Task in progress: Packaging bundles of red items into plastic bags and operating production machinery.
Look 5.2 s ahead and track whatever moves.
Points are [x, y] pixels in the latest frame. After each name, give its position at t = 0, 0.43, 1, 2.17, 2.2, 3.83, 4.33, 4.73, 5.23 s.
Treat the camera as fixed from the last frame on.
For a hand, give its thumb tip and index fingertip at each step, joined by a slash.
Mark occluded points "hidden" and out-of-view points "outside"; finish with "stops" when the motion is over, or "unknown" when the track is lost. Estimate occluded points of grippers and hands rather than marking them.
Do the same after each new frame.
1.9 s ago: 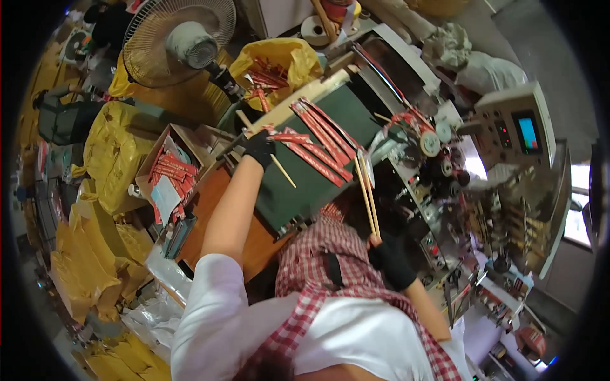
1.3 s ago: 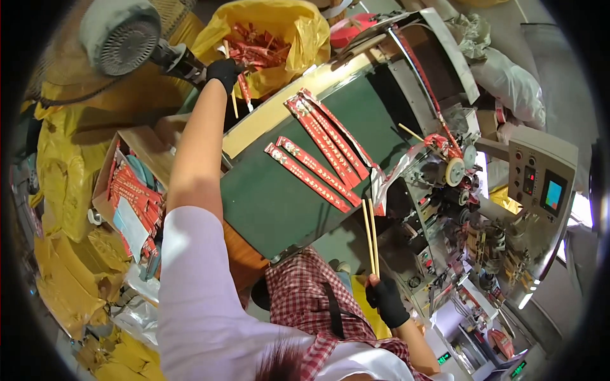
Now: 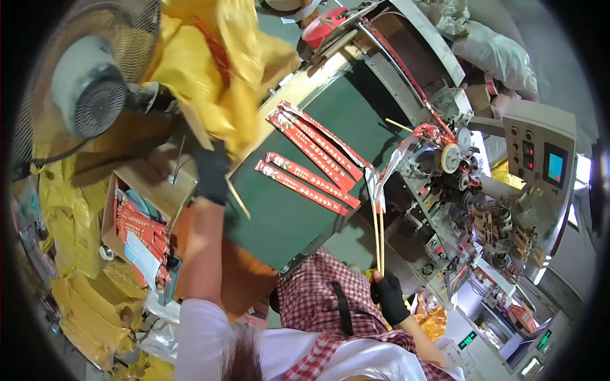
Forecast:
yellow plastic bag of red wrapper scraps: [212, 71] [260, 57] stops
pair of bamboo chopsticks: [378, 236] [400, 245] [465, 255] hidden hidden hidden hidden hidden hidden
single bamboo chopstick: [221, 173] [274, 203] hidden hidden hidden hidden hidden hidden hidden
long crumpled red and white wrapper strip: [396, 160] [396, 160] [396, 160] [397, 168] [392, 162] [400, 182] [258, 129] [137, 227] [300, 133]
straight strip of red chopstick sleeves: [398, 69] [398, 69] [398, 69] [398, 69] [398, 69] [310, 114] [115, 160] hidden [223, 187]
single bamboo chopstick: [400, 126] [400, 126] [400, 126] [400, 126] [400, 126] [400, 126] [400, 126] [398, 131] [400, 154]
left hand: [228, 138]/[221, 136] [269, 162]/[279, 154] [446, 269]/[444, 260] [429, 142]/[428, 126] [428, 131]/[427, 117] [343, 165]/[335, 140] [100, 101]/[104, 117] [28, 140]/[38, 125] [231, 143]/[235, 142]
right hand: [382, 272]/[377, 282] [390, 284]/[382, 289] [457, 293]/[458, 276] [447, 288]/[447, 282] [443, 289]/[443, 283] [412, 180]/[416, 158] [398, 159]/[399, 153] [389, 138]/[388, 136] [395, 169]/[394, 162]

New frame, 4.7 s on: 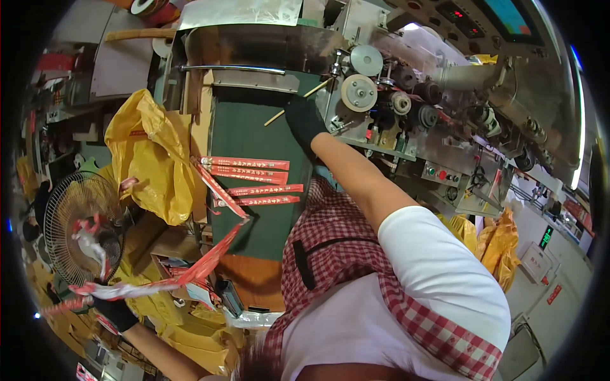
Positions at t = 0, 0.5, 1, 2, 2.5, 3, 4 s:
long crumpled red and white wrapper strip: [167, 283] [167, 216] [178, 283] stops
straight strip of red chopstick sleeves: [81, 301] [178, 248] [164, 245] [169, 247] [145, 213] [125, 156] [183, 171]
single bamboo chopstick: [298, 101] [294, 131] [287, 218] [208, 235] [199, 216] [189, 192] hidden
left hand: [94, 282]/[94, 272] [158, 233]/[160, 231] [134, 233]/[133, 222] [154, 263]/[161, 253] [107, 224]/[118, 222] [123, 164]/[127, 157] [177, 197]/[200, 195]
right hand: [298, 111]/[298, 108] [309, 141]/[310, 133] [305, 178]/[289, 180] [221, 194]/[223, 193] [237, 256]/[240, 245] [322, 218]/[331, 222] [237, 261]/[255, 253]

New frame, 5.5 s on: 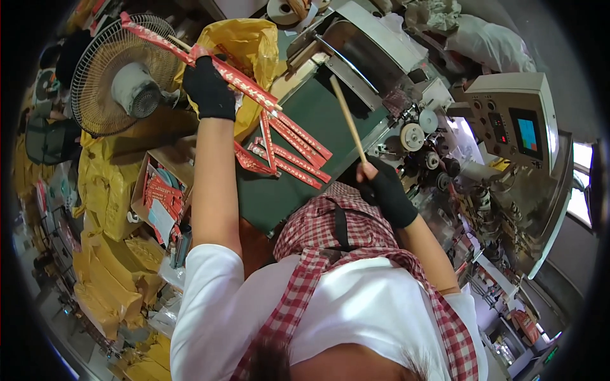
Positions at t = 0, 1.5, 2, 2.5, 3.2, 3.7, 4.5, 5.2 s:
straight strip of red chopstick sleeves: [205, 62] [229, 68] [261, 81] [181, 104] hidden hidden hidden hidden
single bamboo chopstick: [349, 122] [299, 71] [237, 120] [241, 68] [324, 121] [375, 130] hidden hidden
single bamboo chopstick: hidden hidden hidden [235, 130] [367, 145] hidden hidden hidden
left hand: [203, 47]/[216, 49] [225, 65]/[242, 62] [242, 72]/[251, 80] [167, 93]/[184, 97] [243, 63]/[229, 47] [226, 93]/[241, 95] [356, 141]/[360, 142] [505, 150]/[518, 127]
right hand: [364, 164]/[359, 177] [312, 115]/[312, 117] [280, 162]/[280, 151] [257, 107]/[262, 120] [365, 167]/[360, 182] [378, 168]/[367, 171] [553, 250]/[549, 240] [465, 279]/[459, 278]

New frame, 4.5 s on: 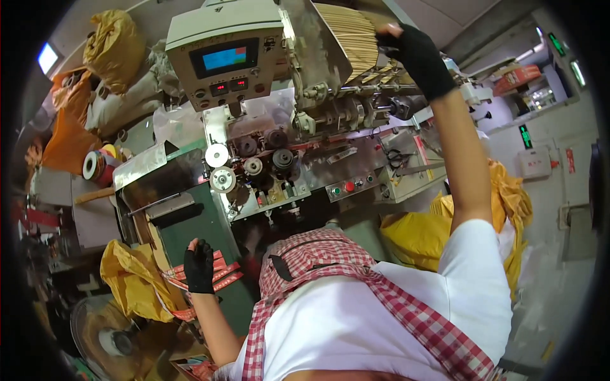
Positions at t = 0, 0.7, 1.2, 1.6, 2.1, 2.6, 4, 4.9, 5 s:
left hand: [194, 247]/[197, 243] [239, 89]/[217, 67] [245, 92]/[226, 62] [278, 154]/[270, 149] [337, 147]/[334, 142] [322, 143]/[326, 143] [325, 134]/[324, 128] [329, 137]/[320, 135] [336, 136]/[327, 131]
right hand: [391, 26]/[378, 31] [398, 172]/[394, 178] [378, 203]/[375, 209] [387, 191]/[385, 196] [392, 95]/[393, 94] [390, 94]/[391, 90] [401, 100]/[400, 93] [394, 97]/[390, 91] [398, 95]/[395, 88]

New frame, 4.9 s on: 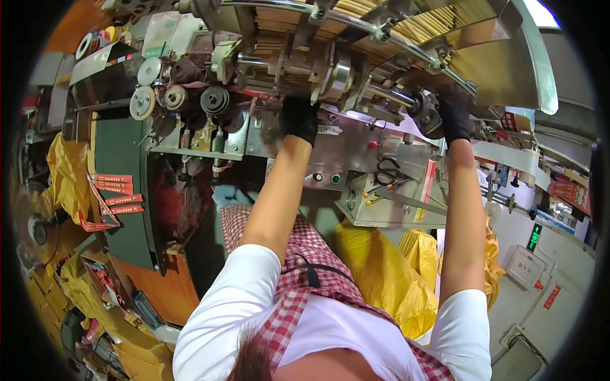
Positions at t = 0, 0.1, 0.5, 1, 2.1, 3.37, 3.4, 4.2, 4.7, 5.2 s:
metal T-handle wrench: hidden hidden hidden hidden [349, 160] [298, 115] [298, 115] hidden hidden hidden
left hand: [313, 100]/[305, 91] [323, 103]/[314, 91] [312, 99]/[297, 83] [305, 105]/[290, 93] [318, 102]/[304, 87] [325, 99]/[311, 81] [323, 99]/[310, 82] [263, 145]/[272, 143] [142, 150]/[139, 144] [140, 198]/[141, 196]
right hand: [435, 102]/[435, 91] [442, 104]/[444, 93] [441, 106]/[443, 102] [443, 106]/[444, 106] [337, 173]/[338, 168] [292, 139]/[297, 129] [293, 139]/[298, 129] [311, 173]/[318, 162] [286, 184]/[291, 180] [338, 138]/[335, 143]

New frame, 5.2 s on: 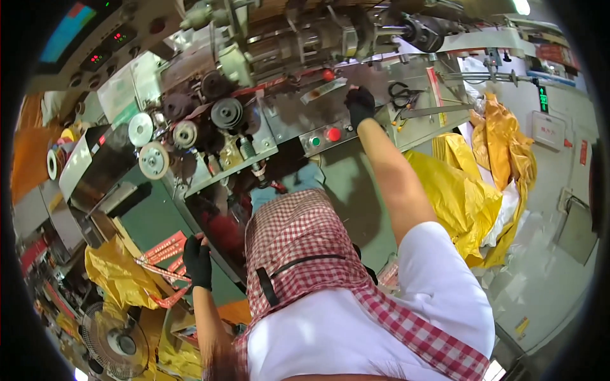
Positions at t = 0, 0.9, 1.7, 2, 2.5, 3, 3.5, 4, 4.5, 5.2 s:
left hand: [206, 240]/[204, 237] [299, 253]/[283, 247] [300, 273]/[295, 270] [297, 270]/[292, 266] [264, 258]/[256, 257] [168, 145]/[153, 141] [151, 158]/[142, 155] [153, 176]/[145, 173] [224, 218]/[218, 216] [266, 177]/[260, 163]
right hand: [351, 87]/[350, 93] [354, 212]/[350, 201] [369, 237]/[363, 230] [365, 228]/[363, 218] [360, 135]/[366, 120] [364, 141]/[370, 122] [366, 140]/[372, 124] [367, 142]/[371, 122] [366, 143]/[369, 125] [359, 144]/[365, 122]

